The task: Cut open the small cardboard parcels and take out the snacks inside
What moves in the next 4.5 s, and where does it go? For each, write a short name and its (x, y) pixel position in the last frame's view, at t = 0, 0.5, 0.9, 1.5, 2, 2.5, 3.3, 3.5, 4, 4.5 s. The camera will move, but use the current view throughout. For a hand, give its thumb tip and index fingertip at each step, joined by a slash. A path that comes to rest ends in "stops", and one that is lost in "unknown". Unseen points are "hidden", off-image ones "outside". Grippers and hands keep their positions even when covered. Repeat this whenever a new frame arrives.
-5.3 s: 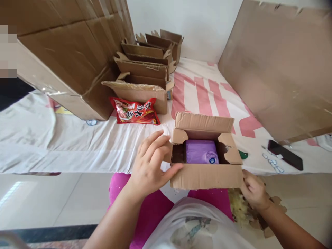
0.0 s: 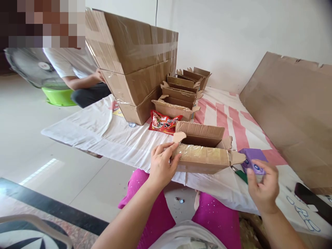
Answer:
green utility knife: (241, 174) (241, 174) (241, 174) (241, 174) (241, 174) (241, 174) (240, 178) (255, 182) (211, 173) (211, 173)
left hand: (179, 153)/(179, 144) (178, 154)/(178, 144) (176, 153)/(178, 144) (176, 153)/(178, 144) (176, 153)/(178, 144) (175, 153)/(179, 149) (183, 161)/(183, 150) (185, 161)/(184, 150) (189, 164)/(187, 153) (188, 165)/(190, 157)
right hand: (248, 170)/(255, 161) (201, 150)/(197, 144) (198, 148)/(196, 148) (198, 145)/(196, 150) (195, 156)/(193, 150) (222, 158)/(221, 155) (243, 179)/(238, 172) (250, 183)/(250, 171) (219, 181)/(208, 167) (220, 181)/(208, 167)

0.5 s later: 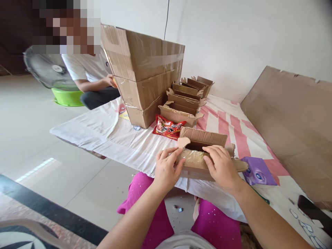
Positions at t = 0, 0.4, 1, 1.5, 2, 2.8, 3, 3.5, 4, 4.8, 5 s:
small open cardboard box: (205, 154) (203, 154) (203, 154) (203, 153) (203, 154) (206, 155) (205, 154) (206, 153) (206, 153) (211, 156) (213, 159)
green utility knife: (261, 196) (261, 196) (261, 196) (261, 196) (261, 196) (242, 187) (258, 191) (215, 179) (215, 179) (218, 182) (216, 179)
left hand: (182, 159)/(183, 149) (181, 158)/(183, 149) (180, 158)/(183, 149) (180, 158)/(183, 150) (180, 158)/(183, 154) (187, 167)/(187, 155) (189, 167)/(188, 156) (192, 169)/(191, 159) (191, 170)/(194, 162) (192, 173)/(196, 166) (194, 175)/(198, 168)
right hand: (205, 156)/(201, 150) (202, 154)/(200, 154) (202, 151)/(200, 156) (199, 162)/(198, 156) (226, 165)/(224, 162) (245, 189)/(240, 181) (253, 193)/(253, 180) (222, 188)/(211, 173) (223, 188)/(212, 174) (226, 187)/(213, 173) (228, 188)/(214, 176)

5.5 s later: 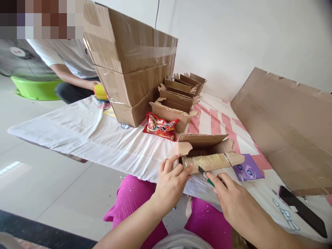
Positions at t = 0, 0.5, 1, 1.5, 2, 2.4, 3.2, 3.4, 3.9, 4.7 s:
small open cardboard box: (205, 154) (202, 152) (202, 151) (200, 149) (198, 149) (200, 150) (199, 148) (197, 148) (197, 150) (197, 150)
green utility knife: (210, 180) (207, 176) (210, 175) (203, 174) (203, 172) (204, 173) (205, 172) (201, 170) (215, 181) (204, 154)
right hand: (218, 187)/(207, 174) (215, 184)/(204, 170) (213, 179)/(205, 168) (211, 181)/(203, 167) (206, 177)/(201, 164) (206, 177)/(201, 165) (206, 172)/(201, 163) (204, 173)/(198, 162) (208, 163)/(204, 158) (203, 158)/(201, 150)

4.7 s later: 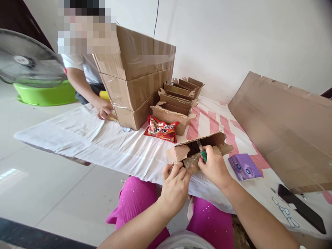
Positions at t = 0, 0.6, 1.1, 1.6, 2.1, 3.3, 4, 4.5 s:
small open cardboard box: (197, 151) (201, 152) (191, 145) (197, 152) (196, 151) (196, 152) (202, 174) (199, 188)
green utility knife: (203, 154) (214, 152) (235, 153) (210, 154) (229, 148) (253, 192) (255, 188) (242, 185)
left hand: (188, 175)/(192, 166) (189, 176)/(194, 166) (183, 169)/(186, 162) (187, 175)/(191, 167) (185, 174)/(188, 166) (182, 174)/(192, 172) (187, 215)/(187, 197) (187, 202)/(184, 198)
right hand: (203, 158)/(201, 151) (211, 155)/(211, 149) (227, 153)/(230, 151) (206, 156)/(207, 150) (225, 150)/(227, 147) (249, 191)/(246, 188) (244, 181)/(245, 185) (233, 179)/(227, 175)

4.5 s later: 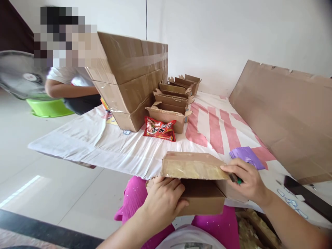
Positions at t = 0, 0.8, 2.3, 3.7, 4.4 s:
small open cardboard box: (194, 183) (198, 159) (196, 165) (195, 163) (192, 163)
green utility knife: (236, 178) (244, 186) (225, 188) (211, 177) (205, 171)
left hand: (184, 197)/(181, 193) (184, 169)/(188, 167) (181, 180)/(192, 181) (194, 191)/(194, 188) (193, 189)/(193, 191)
right hand: (227, 172)/(221, 169) (237, 187)/(231, 179) (207, 187)/(213, 187) (194, 182)/(198, 181) (189, 180)/(194, 179)

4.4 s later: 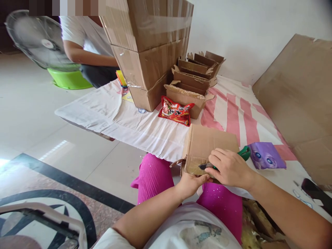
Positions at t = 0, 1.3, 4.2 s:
small open cardboard box: (212, 150) (212, 150) (185, 166)
green utility knife: (226, 160) (209, 166) (230, 164)
left hand: (212, 176)/(209, 177) (215, 173)/(209, 168) (197, 164)/(196, 163)
right hand: (207, 166)/(212, 166) (207, 164)/(204, 164) (218, 167)/(223, 145)

